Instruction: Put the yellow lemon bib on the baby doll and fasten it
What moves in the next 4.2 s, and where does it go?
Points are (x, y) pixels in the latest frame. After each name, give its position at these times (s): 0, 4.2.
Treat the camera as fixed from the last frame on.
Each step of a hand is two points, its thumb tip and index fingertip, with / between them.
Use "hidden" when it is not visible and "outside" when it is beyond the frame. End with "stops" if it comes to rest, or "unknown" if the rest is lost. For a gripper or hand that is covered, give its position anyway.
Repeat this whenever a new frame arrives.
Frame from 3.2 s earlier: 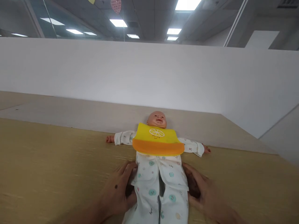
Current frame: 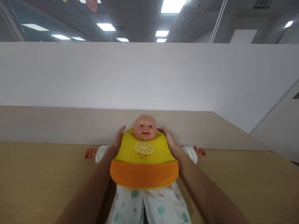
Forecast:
yellow lemon bib with orange pocket: (144, 158) outside
baby doll in white patterned pajamas: (146, 192) outside
left hand: (127, 127)/(137, 132) (127, 184)/(135, 183)
right hand: (161, 129)/(155, 129) (154, 157)/(153, 159)

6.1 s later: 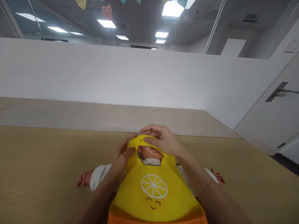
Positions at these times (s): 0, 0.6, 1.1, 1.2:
yellow lemon bib with orange pocket: (155, 190) (154, 188) (192, 189) (210, 185)
left hand: (135, 149)/(136, 138) (133, 144)/(132, 134) (131, 152)/(132, 153) (131, 152)/(132, 153)
right hand: (145, 139)/(142, 135) (146, 142)/(147, 142) (207, 117)/(212, 115) (226, 111)/(232, 109)

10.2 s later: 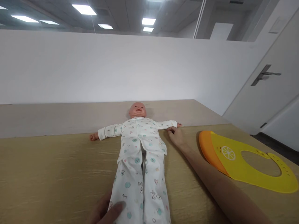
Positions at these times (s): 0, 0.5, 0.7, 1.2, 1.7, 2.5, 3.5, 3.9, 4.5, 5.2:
yellow lemon bib with orange pocket: (230, 156) (230, 156) (230, 156) (230, 156) (230, 156) (230, 156) (230, 156) (230, 156) (228, 155) (176, 170)
right hand: (170, 132)/(167, 132) (172, 130)/(173, 123) (172, 131)/(172, 123) (172, 133)/(174, 124) (171, 145)/(172, 133) outside/(172, 192) (256, 204)/(254, 190) (269, 181)/(277, 174) (253, 146)/(252, 134) (203, 71)/(191, 63)

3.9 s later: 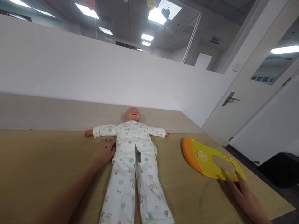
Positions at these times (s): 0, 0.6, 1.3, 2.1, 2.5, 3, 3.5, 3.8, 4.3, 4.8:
yellow lemon bib with orange pocket: (205, 159) (202, 156) (166, 159) (141, 130) (137, 131) (132, 131) (131, 136) (132, 138) (134, 140) (135, 142)
baby doll in white patterned pajamas: (135, 148) (135, 148) (135, 148) (135, 148) (135, 148) (135, 148) (135, 148) (134, 155) (135, 157) (135, 159)
left hand: (113, 146)/(116, 147) (111, 145)/(116, 147) (129, 136)/(131, 140) (128, 114)/(130, 112) (130, 109)/(129, 109) (125, 116)/(126, 116) (124, 118)/(127, 117) (122, 120)/(126, 117) stops
right hand: (228, 177)/(233, 172) (218, 150)/(218, 140) (188, 94)/(182, 88) (155, 97)/(153, 90) (144, 109)/(147, 97) (138, 112)/(143, 108) unknown

